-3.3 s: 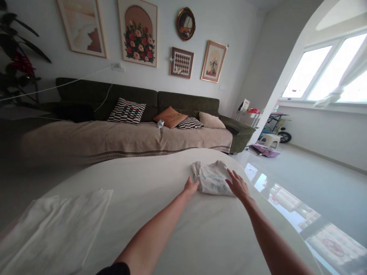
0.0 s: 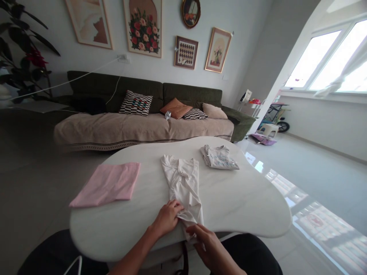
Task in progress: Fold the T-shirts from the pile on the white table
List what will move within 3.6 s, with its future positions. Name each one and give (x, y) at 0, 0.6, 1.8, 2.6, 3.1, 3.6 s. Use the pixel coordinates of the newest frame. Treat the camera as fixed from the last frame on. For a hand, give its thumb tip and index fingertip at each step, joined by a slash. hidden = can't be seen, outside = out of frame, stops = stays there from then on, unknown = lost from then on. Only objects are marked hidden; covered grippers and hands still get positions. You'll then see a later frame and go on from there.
white T-shirt with pink print: (185, 191) (187, 196) (179, 160) (184, 179) (170, 126) (173, 193)
left hand: (178, 218)/(187, 210) (178, 199)/(180, 201) (130, 134)/(131, 131) (93, 78)/(92, 70) (95, 100)/(92, 95) (133, 229)/(128, 232)
right hand: (201, 247)/(187, 235) (205, 243)/(208, 238) (228, 155)/(230, 156) (287, 97)/(283, 99) (240, 112)/(239, 106) (225, 208)/(225, 208)

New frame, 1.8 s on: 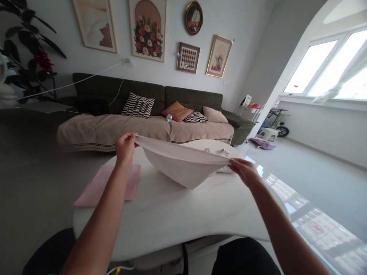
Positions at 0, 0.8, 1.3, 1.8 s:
white T-shirt with pink print: (182, 163) (188, 181) (176, 131) (175, 195)
left hand: (136, 137)/(137, 134) (108, 86)/(107, 79) (107, 105)/(105, 100) (136, 229)/(131, 232)
right hand: (229, 159)/(231, 160) (284, 107)/(280, 108) (240, 119)/(240, 114) (225, 211)/(226, 211)

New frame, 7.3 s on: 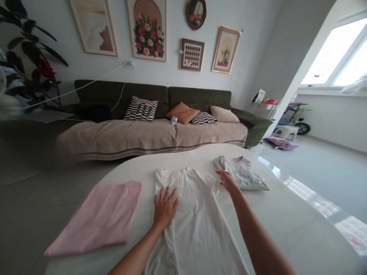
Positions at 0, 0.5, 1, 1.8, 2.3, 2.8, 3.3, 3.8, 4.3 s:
white T-shirt with pink print: (194, 222) (193, 222) (192, 222) (192, 213) (193, 215) (191, 217) (189, 220) (181, 230) (178, 242)
right hand: (217, 171)/(217, 171) (211, 171)/(209, 173) unknown

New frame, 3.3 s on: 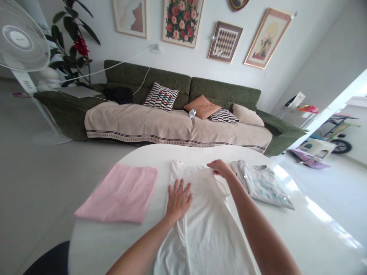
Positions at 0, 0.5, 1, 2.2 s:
white T-shirt with pink print: (202, 218) (193, 225) (191, 237) (191, 211)
left hand: (191, 195)/(191, 183) (191, 196)/(189, 188) (189, 177)/(187, 181) (186, 187)/(189, 185)
right hand: (206, 164)/(206, 165) (221, 227)/(221, 222) outside (205, 165)/(207, 164)

